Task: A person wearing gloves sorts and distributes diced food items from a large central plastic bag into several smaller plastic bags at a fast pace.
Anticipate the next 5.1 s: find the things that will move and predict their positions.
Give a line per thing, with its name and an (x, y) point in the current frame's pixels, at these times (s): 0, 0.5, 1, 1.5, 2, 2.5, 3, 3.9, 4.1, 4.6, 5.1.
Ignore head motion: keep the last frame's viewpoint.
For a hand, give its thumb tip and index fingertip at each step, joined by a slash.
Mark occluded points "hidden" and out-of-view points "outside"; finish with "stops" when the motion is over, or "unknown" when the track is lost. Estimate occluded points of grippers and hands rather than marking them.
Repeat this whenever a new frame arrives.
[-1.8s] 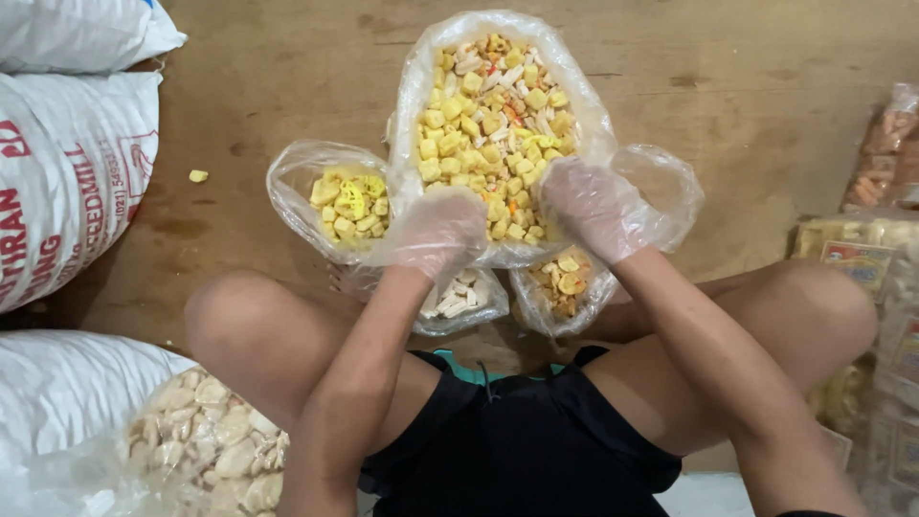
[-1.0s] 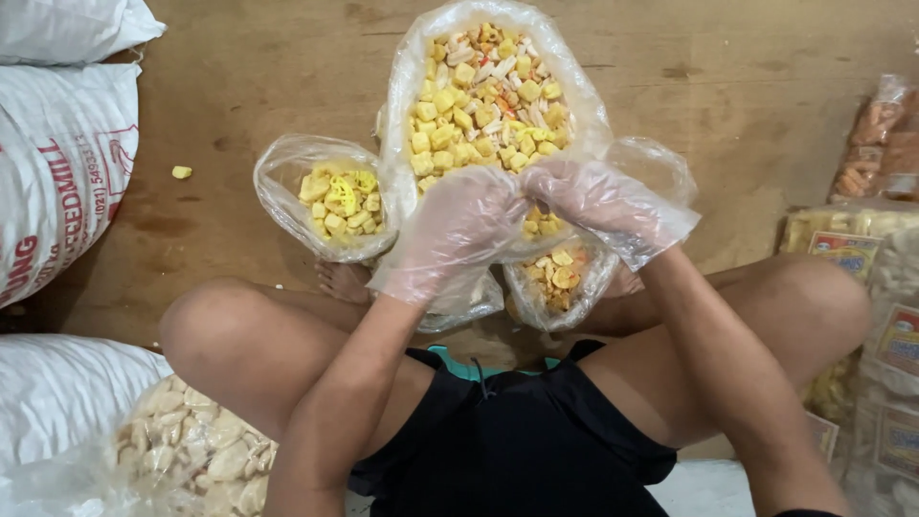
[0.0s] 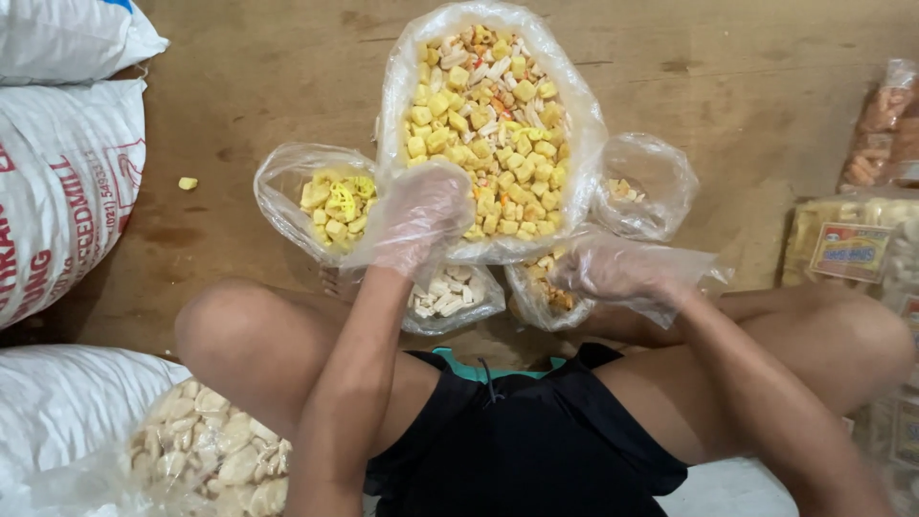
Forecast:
yellow food cube: hidden hidden hidden hidden (575, 149) (497, 170) hidden hidden hidden hidden hidden
yellow food cube: hidden hidden hidden hidden hidden hidden hidden hidden (501, 169) (411, 172) hidden
left hand: (446, 202)/(443, 204) (468, 217)/(466, 219) (472, 233)/(469, 236) (470, 242)/(470, 244) (474, 207)/(480, 228) (528, 186)/(512, 165) (389, 186)/(376, 182) (425, 192)/(402, 195) (443, 199)/(428, 197) (437, 189)/(415, 190) (442, 215)/(405, 204)
right hand: (558, 284)/(571, 296) (567, 279)/(569, 280) (538, 206)/(541, 208) (540, 161)/(534, 152) (570, 166)/(568, 135) (498, 190)/(507, 166) (493, 185)/(476, 160) (486, 220)/(489, 198) (484, 195)/(488, 173) (494, 148)/(500, 150) (492, 171)/(485, 158)

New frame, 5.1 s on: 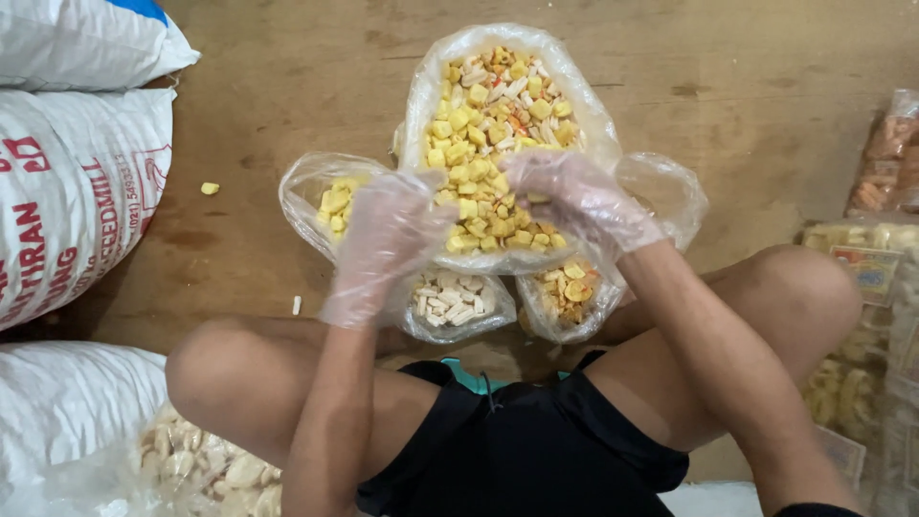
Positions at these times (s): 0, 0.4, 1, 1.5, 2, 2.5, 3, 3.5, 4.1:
yellow food cube: (537, 198) (531, 201) (514, 202) hidden hidden hidden hidden hidden hidden
yellow food cube: hidden hidden hidden hidden hidden (498, 176) (429, 191) hidden hidden
yellow food cube: hidden hidden hidden hidden hidden hidden hidden (498, 193) (378, 188)
left hand: (464, 225)/(429, 214) (480, 209)/(454, 214) (509, 230)/(479, 219) (445, 216)/(425, 222) (401, 222)/(400, 221) (458, 211)/(456, 205) (460, 210)/(439, 206) (507, 231)/(481, 213) (410, 188)/(380, 191)
right hand: (515, 185)/(508, 173) (507, 189)/(504, 181) (515, 187)/(503, 176) (478, 218)/(459, 188) (459, 227)/(455, 217) (497, 203)/(497, 165) (517, 198)/(511, 175) (500, 208)/(494, 191) (537, 140)/(529, 133)

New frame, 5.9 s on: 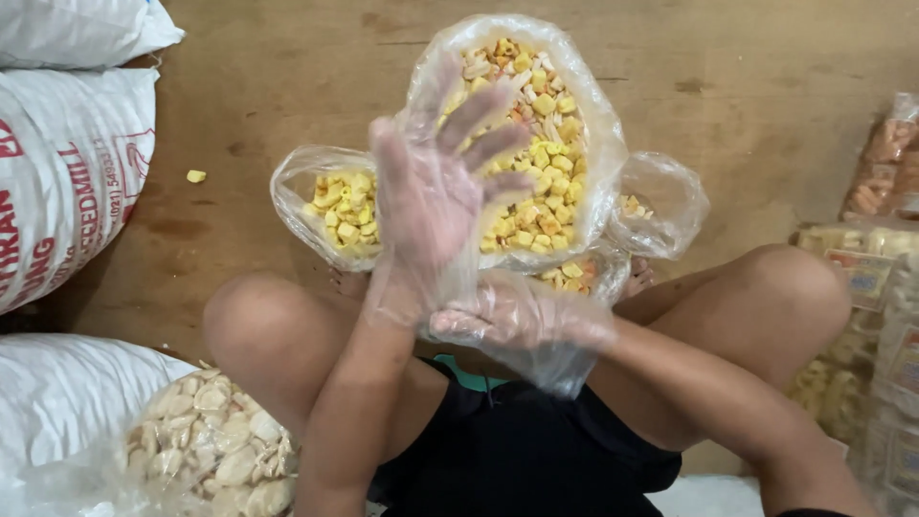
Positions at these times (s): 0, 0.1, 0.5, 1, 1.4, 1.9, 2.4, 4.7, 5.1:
left hand: (410, 133)/(439, 48) (470, 114)/(454, 84) (505, 212)/(505, 219) (505, 211)/(507, 218) (510, 202)/(511, 216) (573, 288)/(565, 292) (488, 263)/(486, 259) (450, 219)/(449, 224) (461, 202)/(454, 207)
right hand: (457, 296)/(467, 298) (462, 319)/(482, 313) (532, 232)/(551, 226) (530, 216)/(544, 220) (595, 260)/(595, 253) (580, 296)/(580, 293) (557, 257)/(553, 250) (514, 190)/(524, 178) (516, 198)/(524, 196)

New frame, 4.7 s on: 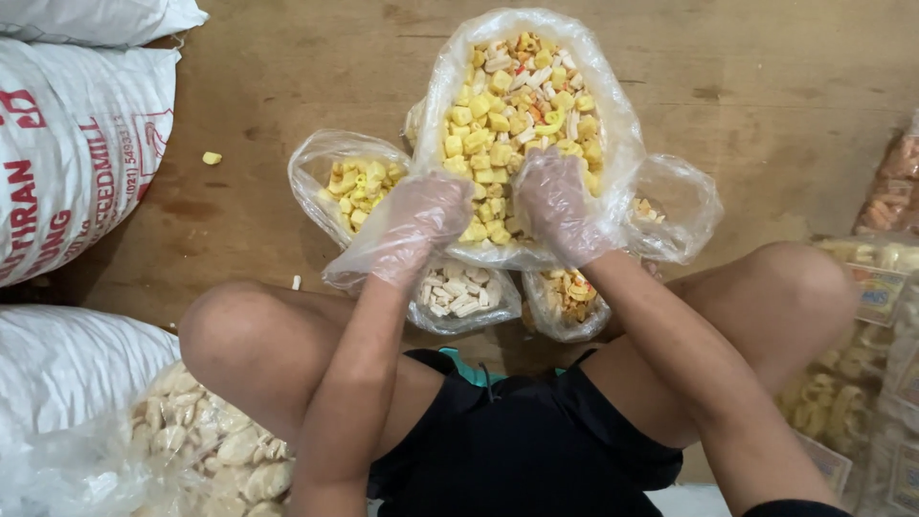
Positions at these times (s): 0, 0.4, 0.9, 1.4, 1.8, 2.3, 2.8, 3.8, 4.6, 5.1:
left hand: (463, 210)/(461, 216) (474, 194)/(467, 198) (531, 176)/(530, 174) (497, 187)/(480, 197) (507, 208)/(476, 207) (502, 219)/(478, 209) (489, 230)/(477, 219) (536, 190)/(535, 180) (499, 209)/(498, 197) (511, 234)/(522, 221)
right hand: (526, 186)/(537, 174) (529, 193)/(537, 191) (542, 173)/(539, 187) (540, 184)/(529, 186) (537, 198)/(538, 202) (531, 189)/(543, 176) (513, 196)/(527, 164) (530, 193)/(531, 156) (608, 269)/(595, 252) (548, 222)/(554, 202)

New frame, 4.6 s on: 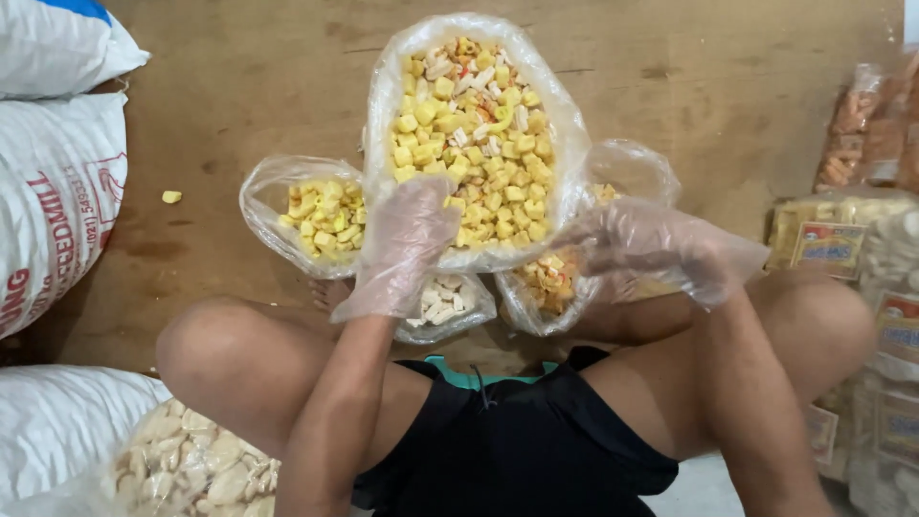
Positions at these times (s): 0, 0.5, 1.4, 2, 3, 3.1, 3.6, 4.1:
yellow food cube: hidden hidden (526, 171) (480, 191) hidden hidden hidden hidden
left hand: (454, 213)/(453, 201) (471, 236)/(481, 222) (422, 222)/(424, 208) (485, 216)/(489, 180) (407, 256)/(395, 253) (390, 250)/(386, 254) (418, 228)/(424, 230) (399, 210)/(400, 228)
right hand: (556, 262)/(545, 246) (507, 219)/(511, 199) (514, 191)/(509, 170) (493, 179)/(489, 184) (472, 196)/(493, 172) (472, 192)/(489, 164) (478, 192)/(484, 185) (463, 214)/(456, 201)

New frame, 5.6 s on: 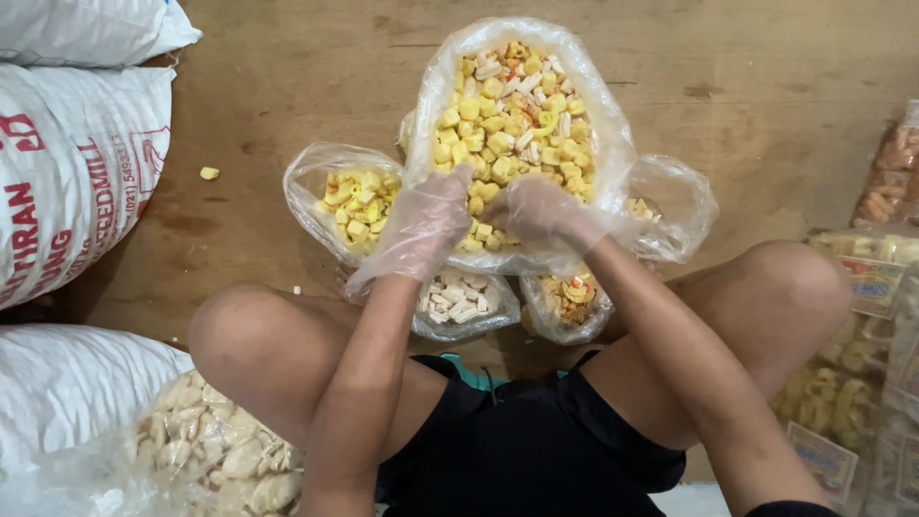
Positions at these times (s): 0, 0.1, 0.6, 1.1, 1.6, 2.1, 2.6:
left hand: (466, 214)/(469, 197) (462, 211)/(461, 195) (456, 197)/(458, 209) (460, 194)/(468, 204) (476, 190)/(482, 199) (511, 169)/(514, 174) (533, 165)/(530, 159)
right hand: (489, 232)/(482, 227) (482, 234)/(476, 225) (488, 215)/(496, 211) (488, 232)/(493, 246) (491, 234)/(491, 224) (524, 161)/(522, 147) (519, 157)/(520, 150)

